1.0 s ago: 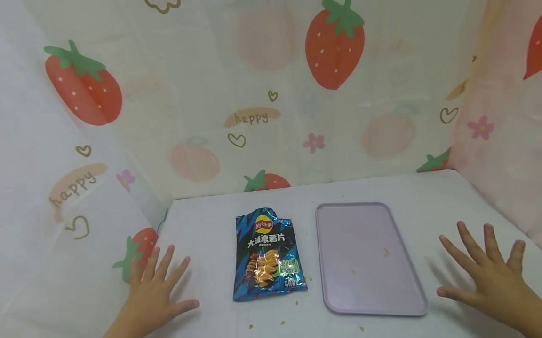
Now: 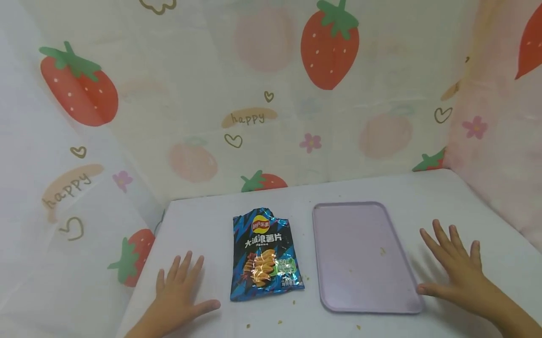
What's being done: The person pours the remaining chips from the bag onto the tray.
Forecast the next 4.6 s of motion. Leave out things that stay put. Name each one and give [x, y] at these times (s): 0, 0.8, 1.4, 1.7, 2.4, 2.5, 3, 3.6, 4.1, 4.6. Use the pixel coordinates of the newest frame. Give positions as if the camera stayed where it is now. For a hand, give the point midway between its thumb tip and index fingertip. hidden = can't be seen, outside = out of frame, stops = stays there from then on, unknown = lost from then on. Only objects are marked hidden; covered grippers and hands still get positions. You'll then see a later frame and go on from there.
blue Lay's chip bag: [265, 254] [265, 254] [265, 254] [267, 253] [271, 254] [270, 254] [269, 246] [270, 229] [294, 243] [304, 228]
left hand: [213, 271] [233, 274] [238, 271] [236, 268] [238, 264] [236, 265] [239, 265] [240, 255] [252, 256] [259, 242]
right hand: [406, 256] [396, 260] [393, 269] [392, 270] [388, 267] [383, 261] stops

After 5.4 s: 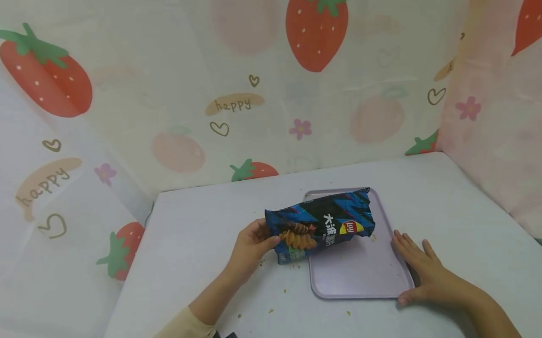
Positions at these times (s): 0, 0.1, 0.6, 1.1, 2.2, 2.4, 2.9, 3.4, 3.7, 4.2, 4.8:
blue Lay's chip bag: [320, 224] [322, 227] [319, 225] [322, 218] [311, 210] [311, 209] [316, 207] [321, 206] stops
left hand: [276, 226] [278, 227] [269, 215] [267, 201] [263, 200] [260, 199] unknown

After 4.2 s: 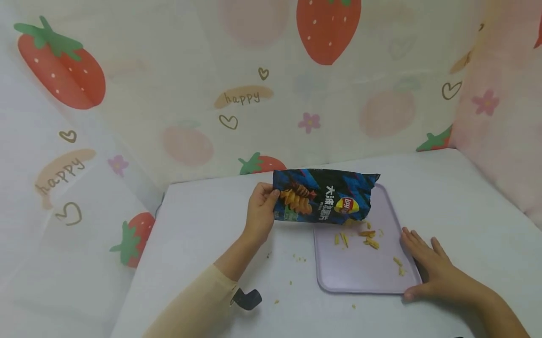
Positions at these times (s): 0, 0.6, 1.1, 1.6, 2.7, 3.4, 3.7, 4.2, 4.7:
blue Lay's chip bag: [324, 195] [327, 197] [323, 182] [325, 188] [327, 177] [330, 187] [327, 184] [317, 167] [327, 185]
left hand: [273, 186] [275, 184] [273, 179] [272, 176] [275, 171] [276, 173] [277, 173] [267, 162] [275, 169]

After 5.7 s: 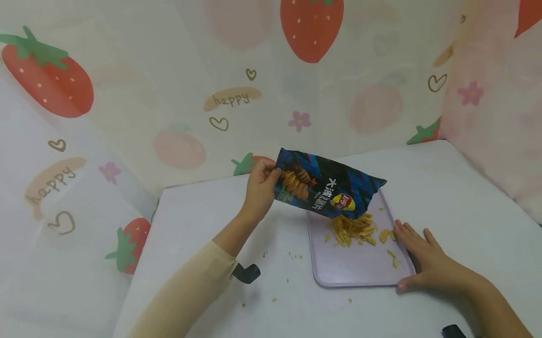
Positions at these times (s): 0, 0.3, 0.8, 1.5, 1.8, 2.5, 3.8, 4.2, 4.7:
blue Lay's chip bag: [326, 184] [324, 182] [319, 184] [321, 173] [320, 171] [320, 167] [319, 180] stops

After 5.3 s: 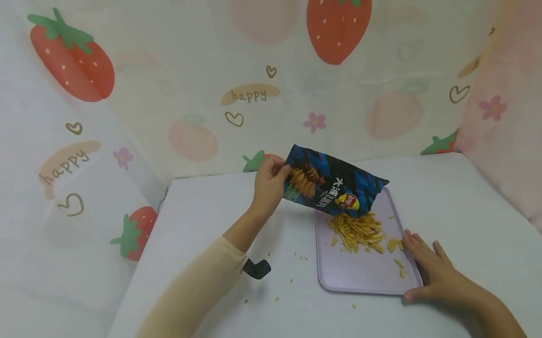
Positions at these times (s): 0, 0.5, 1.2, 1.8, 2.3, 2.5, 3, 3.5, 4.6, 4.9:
blue Lay's chip bag: [333, 181] [324, 177] [296, 186] [283, 198] [273, 195] [271, 196] [265, 199] [264, 204] [272, 212] [271, 215]
left hand: [285, 166] [270, 163] [245, 187] [235, 201] [230, 203] [229, 204] [228, 206] [231, 210] [233, 204] [232, 214]

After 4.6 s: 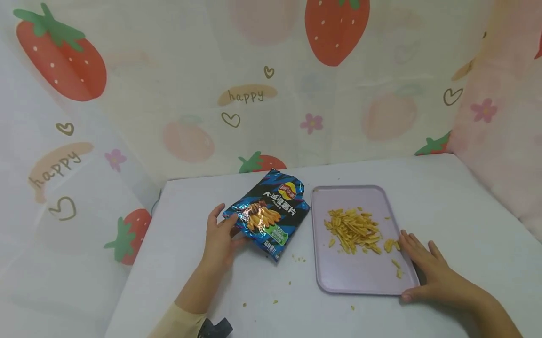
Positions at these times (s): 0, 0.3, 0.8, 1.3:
blue Lay's chip bag: [270, 213] [269, 217] [263, 223] [268, 226]
left hand: [230, 206] [229, 216] [225, 234] [233, 244]

